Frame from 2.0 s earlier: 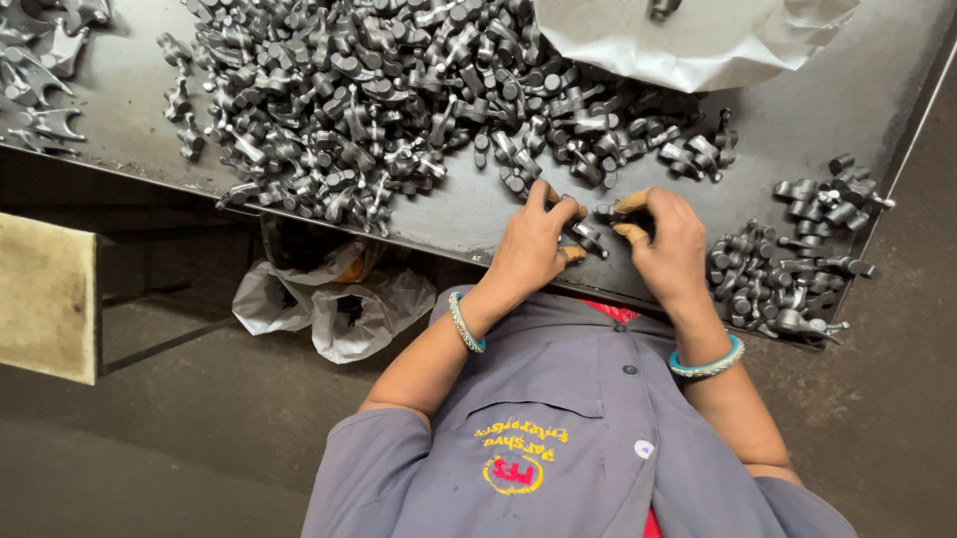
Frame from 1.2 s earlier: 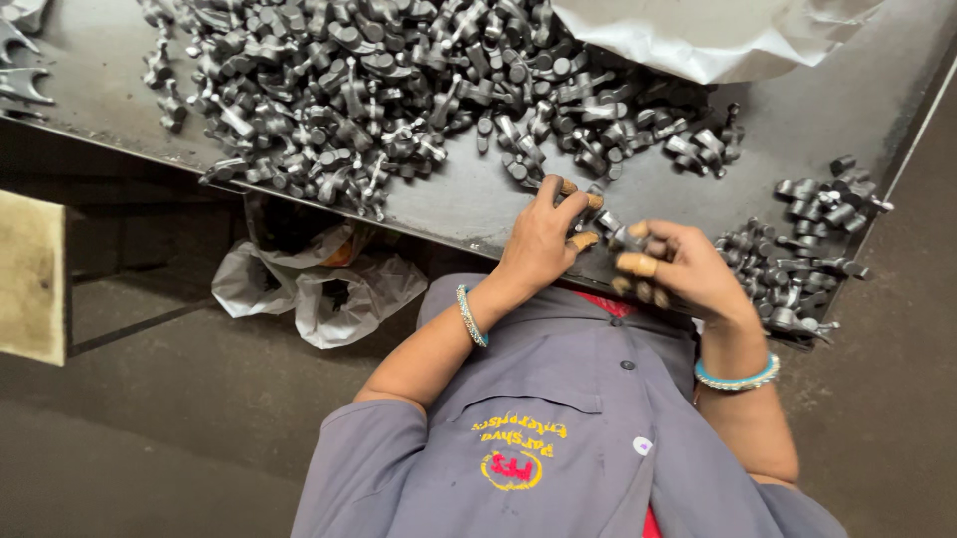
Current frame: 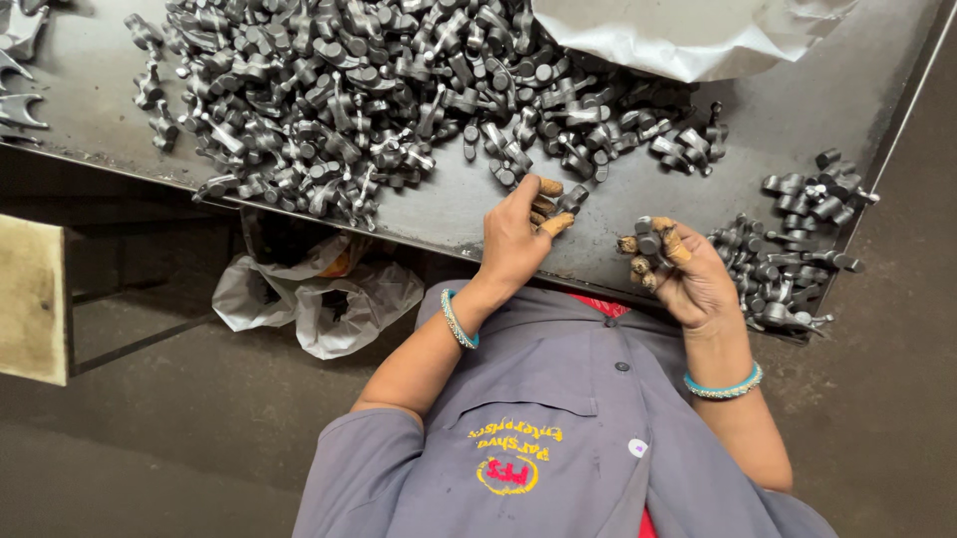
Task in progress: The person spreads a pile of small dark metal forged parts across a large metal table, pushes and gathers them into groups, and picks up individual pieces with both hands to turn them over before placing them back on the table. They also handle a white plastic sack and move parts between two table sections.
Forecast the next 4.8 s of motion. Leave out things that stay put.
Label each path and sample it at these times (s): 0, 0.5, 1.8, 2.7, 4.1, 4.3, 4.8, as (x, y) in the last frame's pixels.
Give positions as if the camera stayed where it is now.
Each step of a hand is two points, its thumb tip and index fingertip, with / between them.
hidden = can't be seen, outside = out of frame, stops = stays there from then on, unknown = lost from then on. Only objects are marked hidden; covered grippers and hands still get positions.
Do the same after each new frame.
dark forged metal rocker arm: (570, 199) (596, 219) hidden hidden hidden hidden hidden
dark forged metal rocker arm: hidden hidden hidden hidden (645, 245) (620, 281) hidden
dark forged metal rocker arm: hidden hidden hidden hidden (644, 206) (644, 206) (627, 228)
left hand: (570, 216)/(551, 192) (573, 218)/(575, 216) (537, 199)/(496, 130) (576, 227)/(563, 186) (588, 236)/(579, 199) stops
right hand: (668, 238)/(647, 228) (681, 191)/(687, 165) (583, 146)/(606, 96) (676, 220)/(658, 209) (660, 244)/(642, 234) (641, 260)/(628, 254) (635, 238)/(643, 203)

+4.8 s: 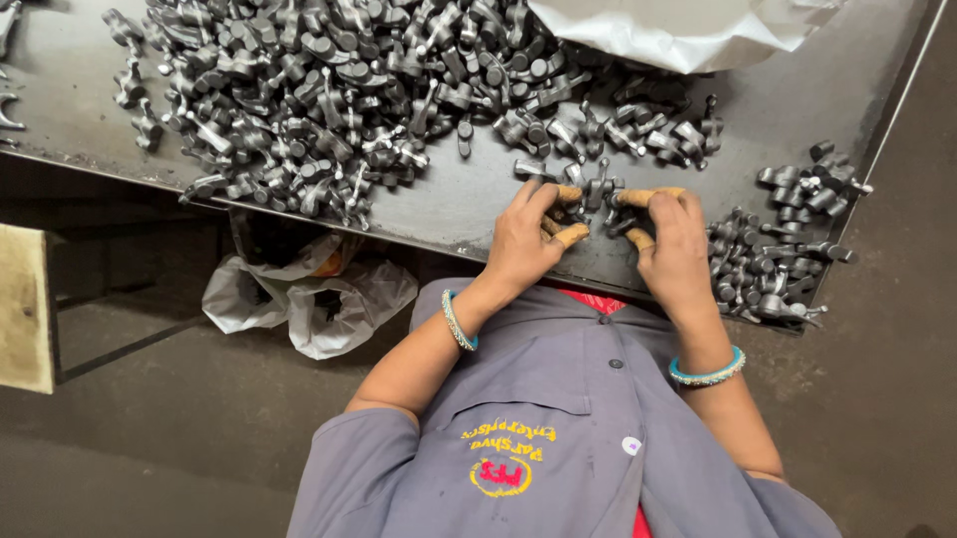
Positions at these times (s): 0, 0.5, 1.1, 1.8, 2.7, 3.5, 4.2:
dark forged metal rocker arm: (622, 223) (636, 241) hidden hidden hidden hidden hidden
dark forged metal rocker arm: (571, 214) (575, 218) (574, 217) (613, 240) hidden hidden hidden
dark forged metal rocker arm: hidden hidden hidden hidden (594, 190) (642, 230) hidden
left hand: (584, 229)/(570, 194) (555, 222)/(569, 192) (557, 214)/(562, 191) (593, 225)/(600, 198) (550, 204)/(542, 155) (555, 215)/(550, 167) (544, 212)/(541, 176)
right hand: (630, 232)/(638, 198) (657, 237)/(638, 221) (650, 203)/(666, 166) (632, 245)/(629, 221) (591, 211)/(609, 160) (661, 220)/(643, 211) (595, 206)/(570, 168)

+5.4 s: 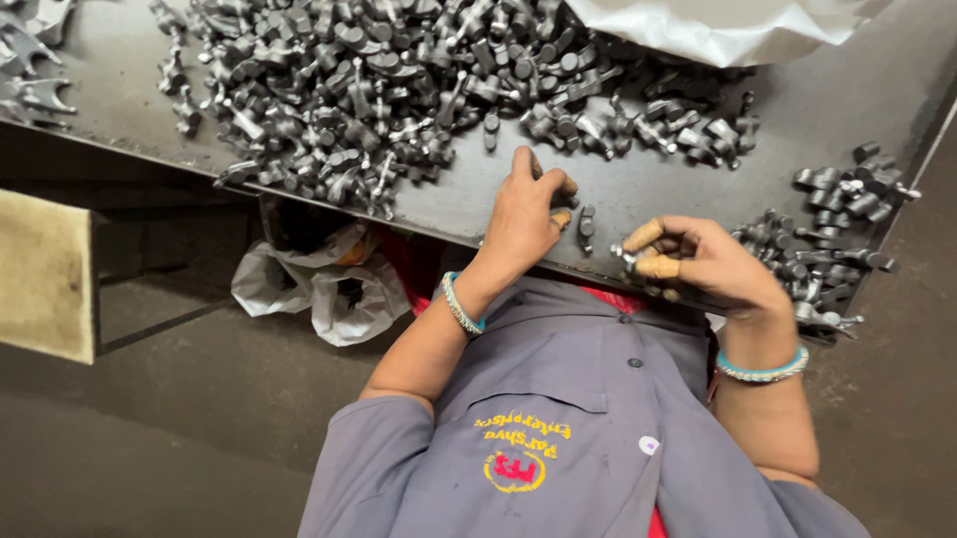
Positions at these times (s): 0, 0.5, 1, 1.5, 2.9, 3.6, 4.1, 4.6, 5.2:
dark forged metal rocker arm: (586, 227) (586, 218) (641, 228) (643, 227) hidden hidden hidden hidden hidden
dark forged metal rocker arm: hidden hidden hidden hidden hidden hidden hidden (631, 193) (635, 229)
left hand: (565, 219)/(568, 188) (553, 211)/(560, 182) (596, 242)/(606, 189) (624, 246)/(622, 182) (497, 167)/(514, 92) (491, 149)/(500, 81) (511, 165)/(518, 103) (597, 235)/(604, 161) (620, 229)/(625, 185)
right hand: (651, 249)/(640, 234) (568, 234)/(590, 196) (663, 239)/(678, 201) (667, 235)/(669, 202) (509, 198)/(521, 166) (509, 185)/(506, 167) (545, 183)/(542, 172) (662, 201)/(673, 178) (657, 229)/(654, 216)

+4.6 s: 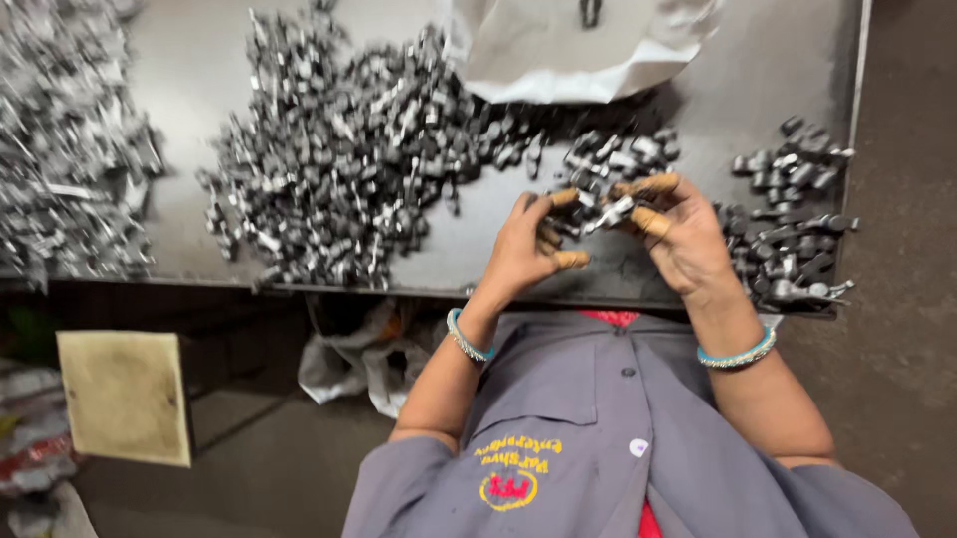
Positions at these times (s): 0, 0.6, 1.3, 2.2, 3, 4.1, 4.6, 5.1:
dark forged metal rocker arm: (606, 214) (620, 245) hidden hidden hidden hidden hidden hidden
dark forged metal rocker arm: hidden hidden (592, 207) (641, 242) hidden hidden hidden hidden
dark forged metal rocker arm: hidden hidden hidden (584, 236) (607, 234) hidden hidden hidden
dark forged metal rocker arm: hidden hidden hidden hidden hidden (575, 230) (618, 227) hidden
left hand: (586, 259)/(572, 193) (602, 249)/(599, 209) (580, 224)/(563, 176) (577, 218)/(565, 199) (585, 220)/(583, 222) (541, 206)/(536, 196) (558, 202)/(542, 171) (562, 187)/(537, 134)
right hand: (636, 214)/(640, 191) (641, 241)/(637, 230) (608, 231)/(608, 202) (656, 238)/(641, 223) (634, 222)/(623, 211) (572, 245)/(576, 209) (631, 223)/(619, 212) (602, 194)/(604, 150)

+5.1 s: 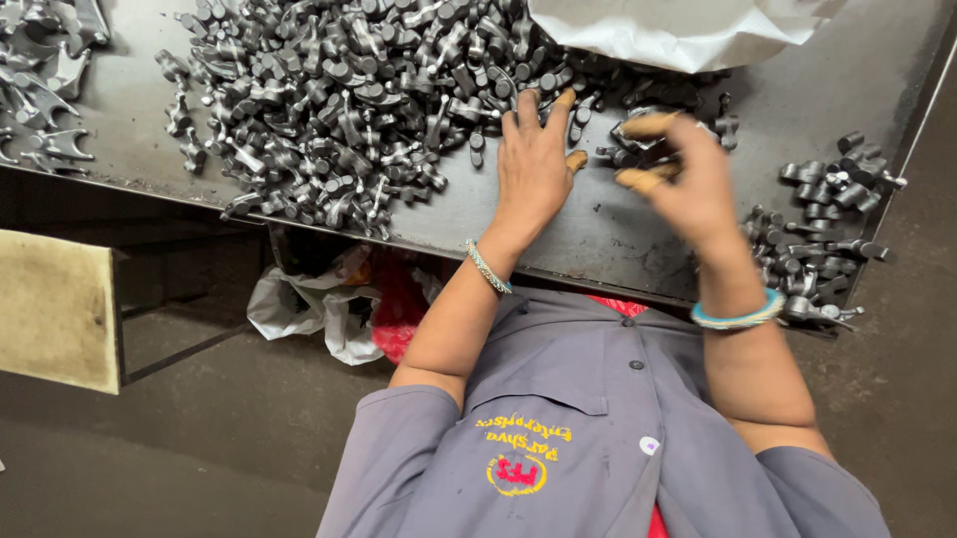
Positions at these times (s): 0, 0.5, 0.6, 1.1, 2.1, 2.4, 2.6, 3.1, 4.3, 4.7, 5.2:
dark forged metal rocker arm: (618, 155) (629, 197) (638, 207) (625, 241) hidden hidden hidden hidden hidden hidden hidden
dark forged metal rocker arm: (580, 120) (595, 153) (605, 156) (605, 156) (657, 206) (641, 219) (685, 88) hidden hidden hidden hidden
dark forged metal rocker arm: hidden hidden hidden (586, 204) (584, 210) (582, 210) (582, 209) (591, 213) (606, 214) (646, 210) (648, 221)
dark forged metal rocker arm: hidden hidden hidden (630, 141) (630, 141) (630, 141) (630, 141) (634, 173) hidden hidden hidden
left hand: (580, 159)/(568, 95) (573, 196)/(572, 151) (579, 203)/(578, 161) (588, 224)/(590, 192) (594, 232)/(586, 197) (593, 233)/(585, 198) (592, 233)/(584, 198) (610, 232)/(593, 190) (564, 172)/(556, 148) (611, 229)/(600, 158) (624, 218)/(625, 188)
right hand: (630, 176)/(644, 129) (634, 209)/(647, 182) (653, 213)/(654, 185) (634, 240)/(622, 224) (676, 202)/(660, 186) (650, 219)/(639, 201) (669, 158)/(681, 123) (625, 192)/(638, 164) (605, 227)/(603, 192) (653, 224)/(673, 189) (662, 224)/(665, 200)

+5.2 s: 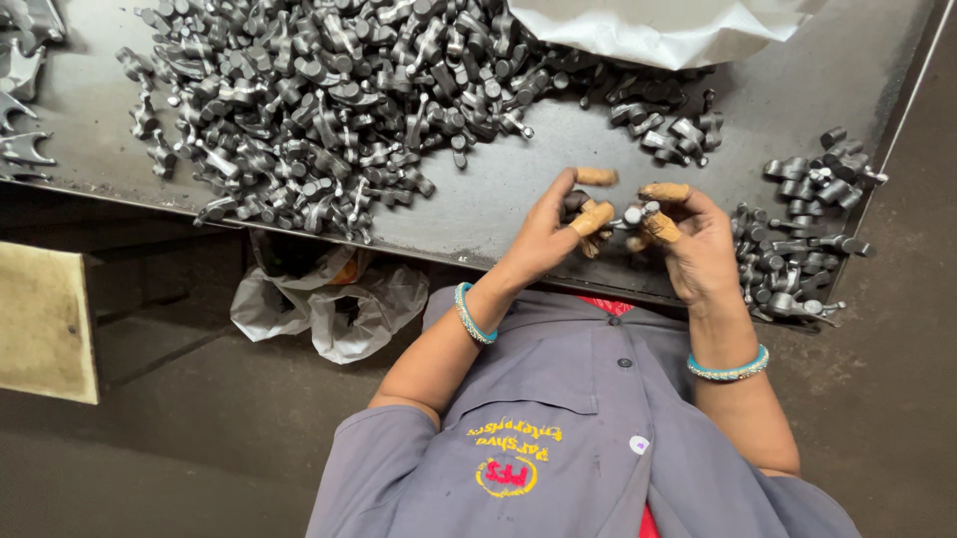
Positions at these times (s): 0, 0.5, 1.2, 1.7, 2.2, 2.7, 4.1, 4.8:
dark forged metal rocker arm: (662, 146) (658, 148) (656, 221) (637, 248) hidden hidden hidden hidden
dark forged metal rocker arm: hidden hidden hidden (609, 186) (591, 187) (586, 201) (592, 109) hidden
dark forged metal rocker arm: hidden hidden hidden hidden hidden (633, 173) (630, 184) (655, 212)
left hand: (610, 215)/(611, 184) (629, 92)/(617, 68) (637, 141)/(655, 84) (609, 203)/(619, 150) (558, 194)/(555, 147) (563, 201)/(571, 160) (607, 107)/(606, 73) (602, 197)/(608, 173)
right hand: (648, 219)/(650, 195) (658, 175)/(664, 144) (660, 240)/(682, 202) (644, 240)/(646, 220) (607, 208)/(585, 190) (616, 229)/(598, 203) (599, 203)/(653, 164) (673, 217)/(667, 193)

